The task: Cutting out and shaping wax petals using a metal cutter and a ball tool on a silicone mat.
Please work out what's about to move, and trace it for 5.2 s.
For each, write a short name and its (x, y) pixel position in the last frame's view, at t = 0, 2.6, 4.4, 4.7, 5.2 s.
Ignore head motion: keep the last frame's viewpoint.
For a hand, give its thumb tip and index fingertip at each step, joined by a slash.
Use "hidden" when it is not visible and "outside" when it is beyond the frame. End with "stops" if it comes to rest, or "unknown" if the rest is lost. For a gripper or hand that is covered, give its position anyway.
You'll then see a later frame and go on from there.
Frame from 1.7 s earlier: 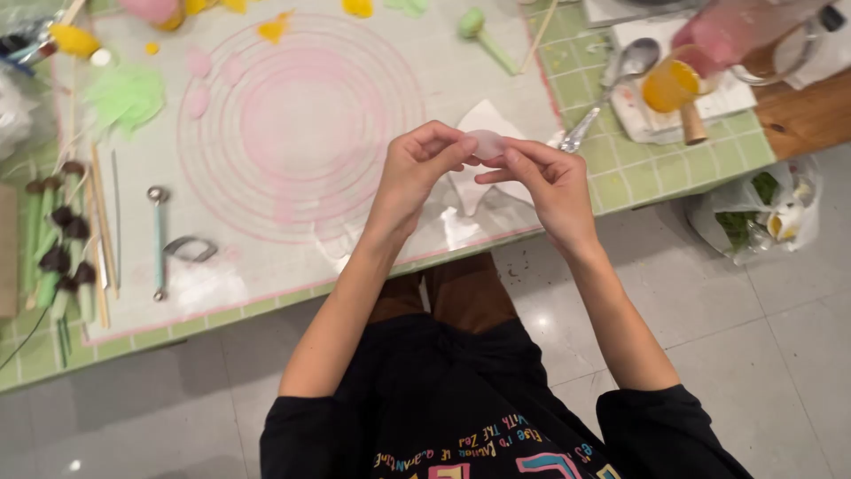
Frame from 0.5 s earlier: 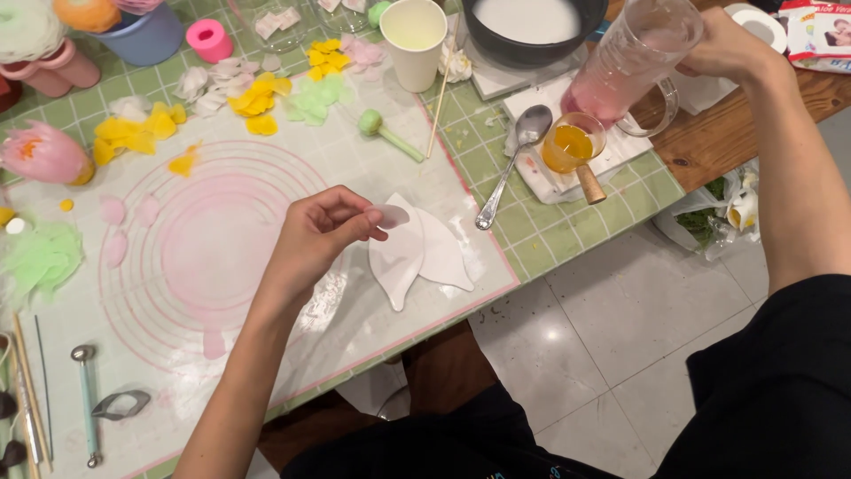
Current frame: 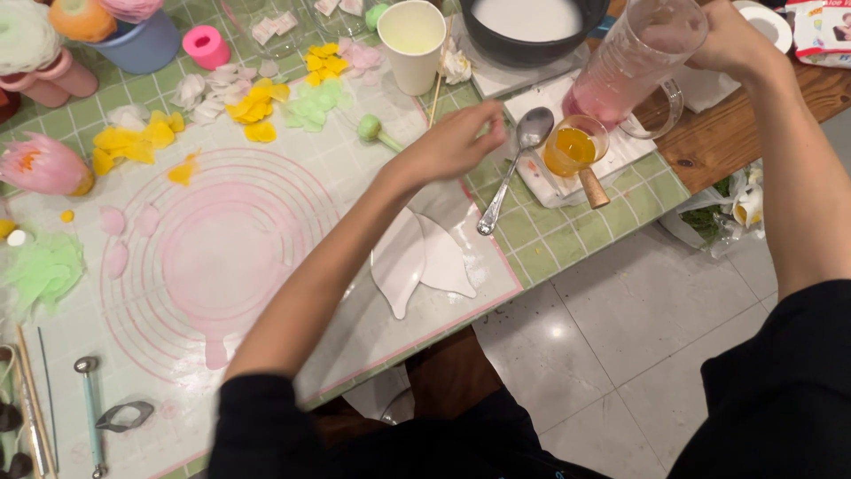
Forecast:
pink wax petal: hidden hidden (475, 65) (478, 77) (428, 151)
left hand: (503, 135)/(493, 129) (491, 135)/(485, 132) (472, 66)/(470, 74) (474, 80)/(474, 79) (465, 95)/(455, 89)

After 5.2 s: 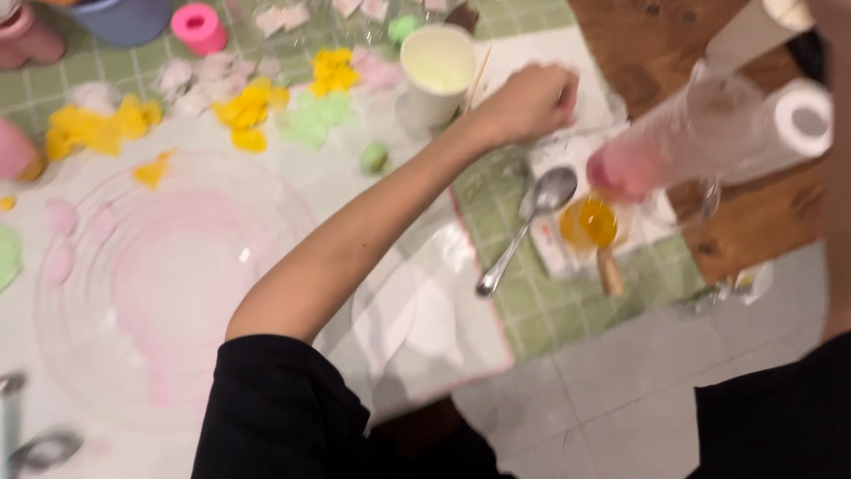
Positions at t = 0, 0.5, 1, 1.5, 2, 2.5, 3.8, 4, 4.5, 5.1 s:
pink wax petal: (524, 169) (412, 296) (376, 387) (400, 398) (471, 338) (463, 323) (461, 357) (461, 357) hidden hidden
white leaf-shaped mold top half: (383, 317) (383, 317) (383, 317) (468, 232) (513, 214) (509, 225) (484, 237) (474, 245) (473, 257) (469, 263)
white leaf-shaped mold bottom half: (433, 319) (433, 319) (476, 300) (455, 403) outside outside outside outside outside hidden
left hand: (568, 117)/(560, 107) (411, 245)/(400, 240) (373, 341)/(372, 334) (400, 358)/(394, 354) (477, 314)/(468, 307) (463, 311)/(457, 302) (440, 292)/(439, 284) (444, 299)/(434, 276) (444, 314)/(439, 295) (457, 376)/(451, 364)
right hand: outside (480, 299)/(484, 261) (451, 312)/(486, 246) (462, 310)/(448, 293) (538, 264)/(546, 246) (526, 281)/(531, 262) (511, 323)/(503, 307) (497, 342)/(481, 335) (486, 354)/(475, 347) (480, 361)/(476, 356)

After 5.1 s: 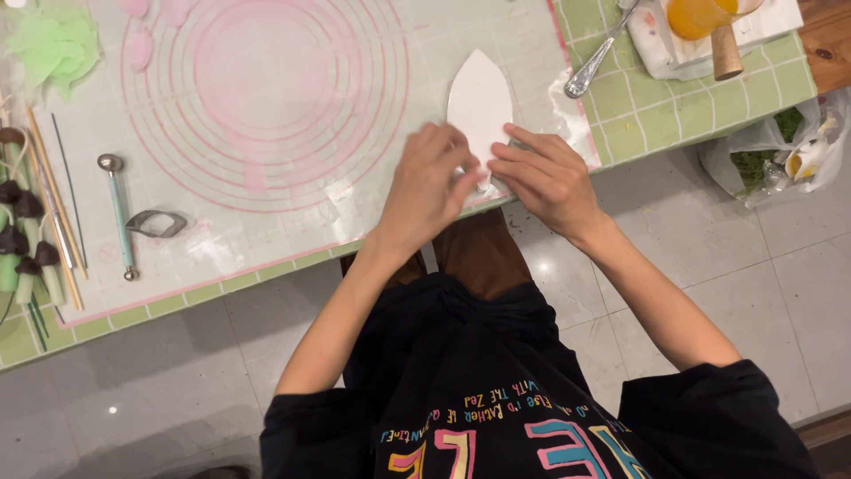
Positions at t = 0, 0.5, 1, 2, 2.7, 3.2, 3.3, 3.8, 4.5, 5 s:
white leaf-shaped mold top half: (479, 109) (481, 112) (486, 105) (475, 102) (471, 106) (471, 109) (471, 111) (482, 104) (496, 105) (499, 107)
white leaf-shaped mold bottom half: hidden hidden (496, 168) (477, 155) (472, 155) (473, 158) (471, 166) (484, 152) (497, 143) (496, 138)
left hand: (479, 178)/(471, 164) (472, 194)/(469, 190) (466, 175)/(480, 160) (462, 161)/(472, 154) (466, 156)/(469, 147) (463, 158)/(468, 142) (463, 164)/(471, 130) (456, 149)/(465, 143) (468, 146)/(481, 136) (481, 157)/(488, 131)
right hand: (500, 172)/(495, 161) (491, 188)/(489, 166) (494, 174)/(498, 158) (488, 179)/(492, 139) (500, 159)/(492, 143) (499, 156)/(491, 135) (501, 154)/(491, 133) (496, 161)/(494, 130) (506, 142)/(495, 129) (506, 143)/(499, 127)

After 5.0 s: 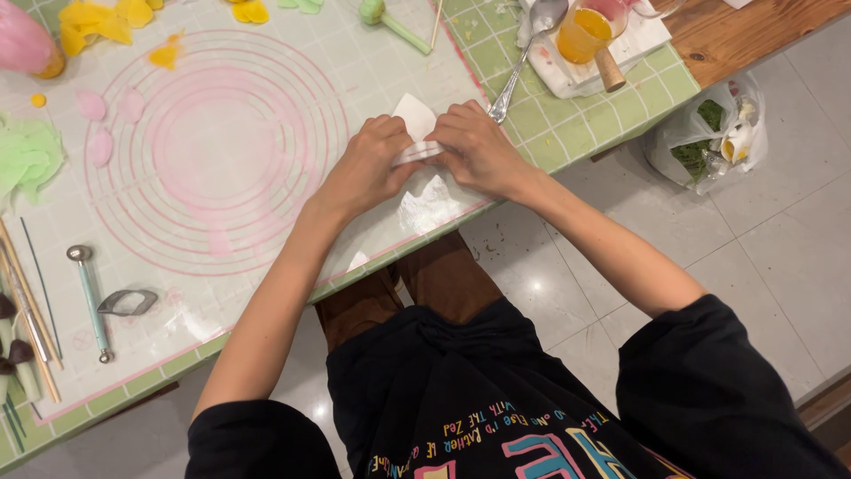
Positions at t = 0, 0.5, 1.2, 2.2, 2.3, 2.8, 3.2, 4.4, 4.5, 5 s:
pink wax petal: hidden hidden (425, 154) (456, 164) (451, 168) (427, 167) (427, 165) (445, 155) (444, 155) (438, 150)
white leaf-shaped mold top half: (415, 126) (412, 128) (408, 109) (384, 137) stops
white leaf-shaped mold bottom half: (420, 154) (426, 164) (415, 164) hidden hidden hidden (342, 231) stops
teal ball tool with steel ends: (92, 303) (92, 303) (92, 303) (92, 303) (92, 303) (117, 284) (44, 266) (407, 187) (403, 190) (400, 171)
left hand: (420, 174)/(420, 150) (412, 185)/(415, 155) (401, 152)/(411, 146) (465, 182)/(455, 170) (466, 193)/(454, 180) (100, 289)/(88, 288) (65, 266)/(58, 268) (412, 186)/(403, 187) (414, 191)/(401, 190) (401, 171)/(402, 181)
right hand: (441, 158)/(430, 145) (438, 158)/(429, 134) (448, 179)/(461, 103) (502, 108)/(428, 92) (491, 106)/(412, 92) (441, 100)/(387, 89) (462, 93)/(388, 87) (485, 99)/(421, 90) (484, 101)/(421, 90) (481, 94)/(413, 92)

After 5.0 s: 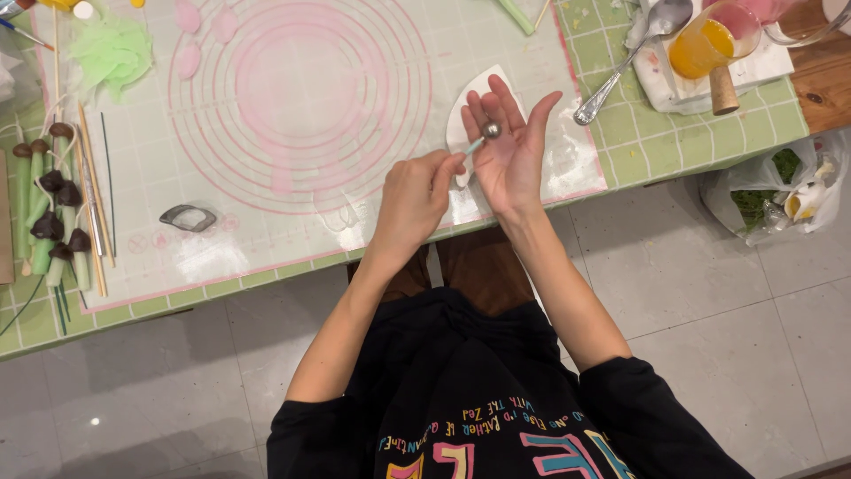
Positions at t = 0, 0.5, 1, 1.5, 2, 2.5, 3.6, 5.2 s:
pink wax petal: (501, 145) (507, 148) (499, 150) (446, 167) (432, 182) (439, 173) (450, 184) (169, 63)
teal ball tool with steel ends: (464, 156) (472, 158) (208, 150) (194, 187) (187, 191) stops
left hand: (462, 157)/(459, 167) (475, 164)/(462, 171) (221, 163)/(212, 163) (234, 160)/(226, 152) (415, 176)/(409, 167) (427, 167)/(429, 150) (422, 169)/(429, 159) unknown
right hand: (560, 99)/(491, 81) (564, 101)/(497, 82) (550, 99)/(496, 70) (447, 128)/(418, 93) (427, 144)/(398, 106) (445, 178)/(428, 181) (454, 183)/(437, 185) (511, 149)/(500, 134)

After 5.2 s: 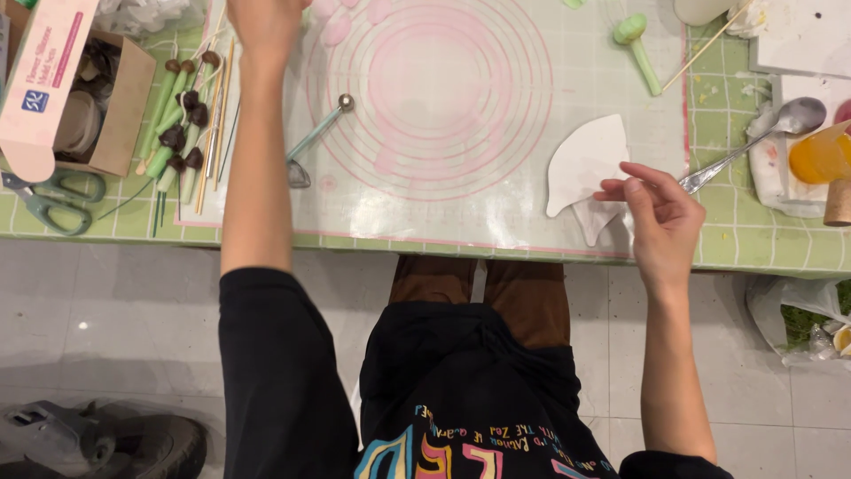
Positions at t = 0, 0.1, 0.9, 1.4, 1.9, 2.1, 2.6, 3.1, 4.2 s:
metal petal cutter: (296, 174) (296, 174) (398, 120) (459, 87) stops
right hand: (630, 182)/(621, 166) (641, 180)/(632, 164) (649, 177)/(640, 164) (543, 127)/(539, 114) (490, 101)/(488, 80) (482, 97)/(479, 72) (467, 107)/(467, 80) (467, 109)/(469, 96) (484, 89)/(473, 65)

